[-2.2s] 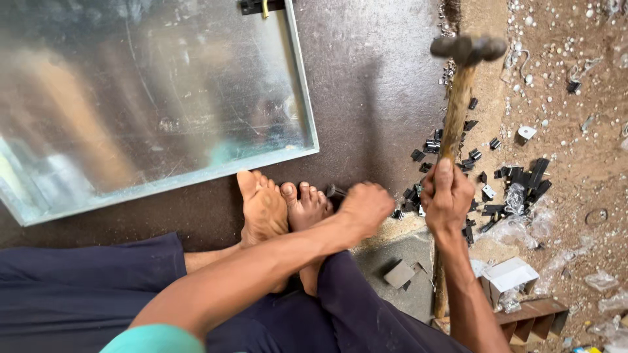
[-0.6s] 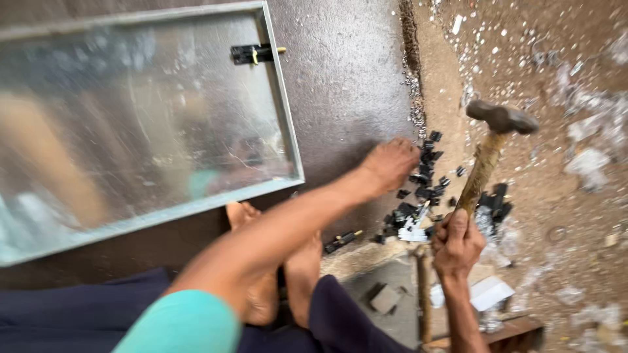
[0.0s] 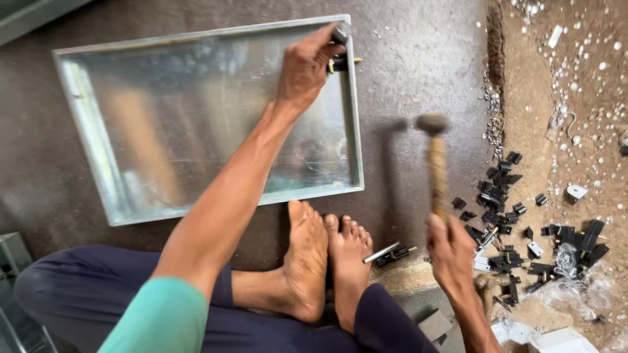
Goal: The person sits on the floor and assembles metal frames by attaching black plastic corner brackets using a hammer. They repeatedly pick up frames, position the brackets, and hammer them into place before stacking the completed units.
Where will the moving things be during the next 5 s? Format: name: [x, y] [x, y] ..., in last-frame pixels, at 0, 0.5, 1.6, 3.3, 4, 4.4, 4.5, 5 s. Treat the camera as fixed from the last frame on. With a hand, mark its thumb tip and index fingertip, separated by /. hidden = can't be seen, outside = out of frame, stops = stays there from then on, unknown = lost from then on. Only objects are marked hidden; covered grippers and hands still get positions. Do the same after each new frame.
wooden-handled ball-peen hammer: [437, 176] [495, 120] [444, 232] [411, 155] [394, 126] [361, 123] [372, 131] [376, 121]
rectangular galvanized metal tray: [216, 120] [216, 120] [208, 114] [225, 121] [238, 133] [237, 130] stops
thick dark steel cylindrical punch: [339, 34] [348, 35] [460, 60] stops
left hand: [342, 49]/[343, 28] [340, 43]/[348, 29] [341, 66]/[336, 60] [309, 55]/[291, 46] [330, 63]/[312, 44] [330, 62]/[312, 39] [330, 61]/[311, 37] [329, 54]/[309, 41]
right hand: [437, 222]/[430, 234] [446, 140]/[429, 156] [493, 142]/[494, 154] [405, 202]/[410, 197] [389, 173]/[387, 194] [374, 168]/[377, 193] [376, 168]/[376, 191] [371, 165]/[373, 186]

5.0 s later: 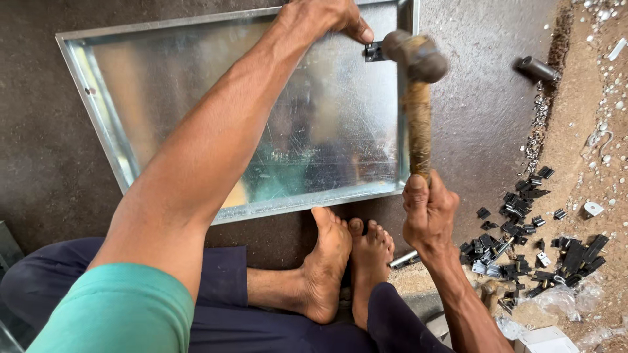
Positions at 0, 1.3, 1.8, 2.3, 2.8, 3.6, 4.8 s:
wooden-handled ball-peen hammer: [419, 127] [440, 136] [399, 126] [433, 122] [439, 190] [439, 75] [436, 189]
rectangular galvanized metal tray: [250, 113] [257, 118] [255, 118] [258, 119] [252, 128] [228, 111] outside
black latch bracket with brass pin: [381, 51] [387, 61] [389, 56] [388, 60] [381, 70] [350, 25] hidden
left hand: [367, 41]/[344, 22] [366, 50]/[346, 5] [368, 53]/outside [368, 52]/outside [376, 48]/[364, 19] [340, 46]/[324, 12] outside
right hand: [414, 178]/[408, 195] [425, 185]/[412, 196] [420, 177]/[415, 199] [461, 177]/[443, 199] [440, 233]/[433, 240] [462, 139]/[442, 155] [381, 131]/[384, 114]

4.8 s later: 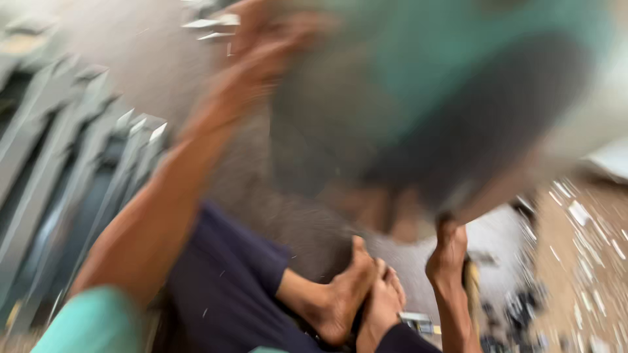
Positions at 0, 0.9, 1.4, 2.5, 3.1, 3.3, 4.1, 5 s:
wooden-handled ball-peen hammer: [472, 284] [472, 284] [472, 284] [472, 284] [472, 284] [472, 284] [448, 277] [507, 345]
rectangular galvanized metal tray: [442, 108] [374, 184] [375, 177] stops
black latch bracket with brass pin: hidden [308, 198] [315, 183] stops
black latch bracket with brass pin: hidden hidden [418, 252] [404, 227] [406, 228] [413, 230] [409, 234] [428, 232]
thin silver metal rod: [413, 316] [413, 316] [413, 316] [413, 316] [413, 316] [413, 316] [413, 316] outside
left hand: [366, 79]/[359, 58] [389, 262]/[379, 253] [413, 249]/[412, 242] [390, 232]/[394, 223] [397, 232]/[399, 224] [405, 234]/[406, 226] [404, 234]/[403, 230] outside/[409, 348]
right hand: [438, 215]/[440, 211] outside [526, 288]/[526, 289] [429, 234]/[425, 226] [413, 237]/[417, 243] [423, 241]/[429, 245] [440, 315]/[435, 324] outside

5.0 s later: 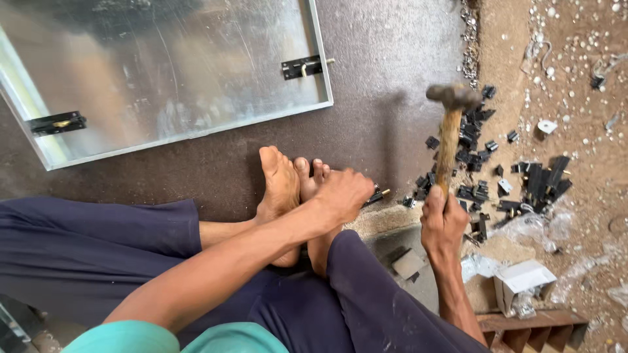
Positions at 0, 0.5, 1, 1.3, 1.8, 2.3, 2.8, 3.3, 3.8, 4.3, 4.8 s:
wooden-handled ball-peen hammer: [447, 149] [400, 143] [380, 83] [394, 85] [433, 146] [421, 134] [592, 146] [593, 176] [440, 166] [461, 156] [461, 156]
rectangular galvanized metal tray: [167, 54] [167, 54] [167, 54] [167, 54] [167, 54] [167, 54] [167, 54] [167, 54] [167, 54] [230, 24] outside
black latch bracket with brass pin: [57, 124] [57, 124] [57, 124] [57, 124] [57, 124] [57, 124] [57, 124] [57, 124] [57, 124] [140, 125] outside
black latch bracket with brass pin: [301, 68] [301, 68] [301, 68] [301, 68] [301, 68] [301, 68] [301, 68] [301, 68] [328, 61] [345, 59] outside
thick dark steel cylindrical punch: outside outside outside outside outside [336, 41] [344, 48] [342, 38] [406, 166] stops
thin silver metal rod: [374, 187] [324, 33] [328, 45] [322, 32] [396, 180] stops
left hand: [359, 196]/[359, 188] [322, 38]/[321, 36] [324, 52]/[329, 42] [327, 35]/[331, 29] outside [333, 37]/[347, 17] [325, 41]/[339, 27] [325, 39]/[335, 24] [329, 75]/[321, 61] [344, 121]/[327, 61] [306, 53]/[278, 42]
right hand: [437, 186]/[427, 204] [402, 182]/[398, 196] [407, 139]/[404, 160] [411, 142]/[408, 155] [437, 184]/[431, 192] [421, 172]/[417, 196] [475, 157]/[450, 159] [457, 159]/[437, 155] [449, 180]/[456, 177] outside [332, 63]/[339, 34]

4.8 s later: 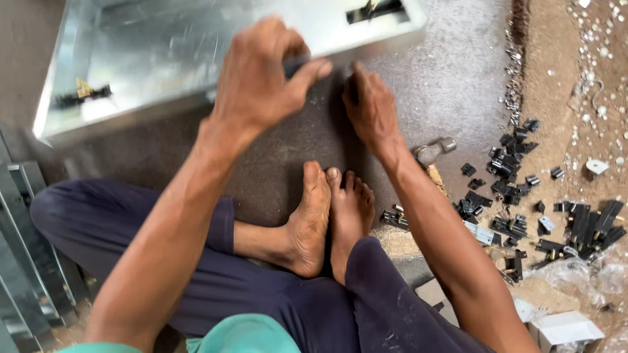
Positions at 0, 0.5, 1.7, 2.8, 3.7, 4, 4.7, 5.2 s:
wooden-handled ball-peen hammer: [436, 178] [424, 205] [376, 137] [379, 145] [427, 172] [449, 195] stops
rectangular galvanized metal tray: [226, 34] [240, 80] [237, 82] [242, 78] [254, 64] [233, 55] outside outside
black latch bracket with brass pin: [83, 95] [156, 136] [161, 140] [170, 141] [180, 132] [151, 113] [27, 106] hidden
black latch bracket with brass pin: [375, 11] [345, 79] [341, 82] [355, 86] [366, 87] [325, 89] hidden hidden
left hand: [319, 83]/[297, 72] [317, 134]/[309, 125] [317, 134]/[312, 127] [328, 72]/[323, 69] [362, 85]/[342, 72] [228, 136]/[250, 140] outside outside
right hand: [350, 96]/[357, 72] [436, 236]/[460, 234] [380, 181]/[385, 200] [397, 178]/[395, 194] [401, 189]/[419, 172] [330, 138]/[318, 117] [247, 115]/[237, 104] [253, 122]/[240, 112]

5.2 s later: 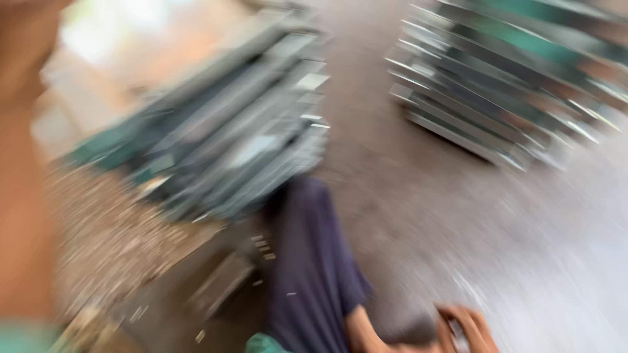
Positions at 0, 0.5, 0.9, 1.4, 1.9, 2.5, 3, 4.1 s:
rectangular galvanized metal tray: hidden outside outside [449, 306] [440, 253] [422, 239] stops
black latch bracket with brass pin: hidden hidden hidden hidden outside outside [446, 312] [454, 319]
left hand: [149, 62]/[117, 35] outside outside [408, 319]/[408, 319] outside/[460, 344] outside [441, 313]/[450, 307] [443, 315]/[450, 311]
right hand: [438, 307]/[440, 295] outside outside outside outside outside outside [496, 347]/[508, 339]

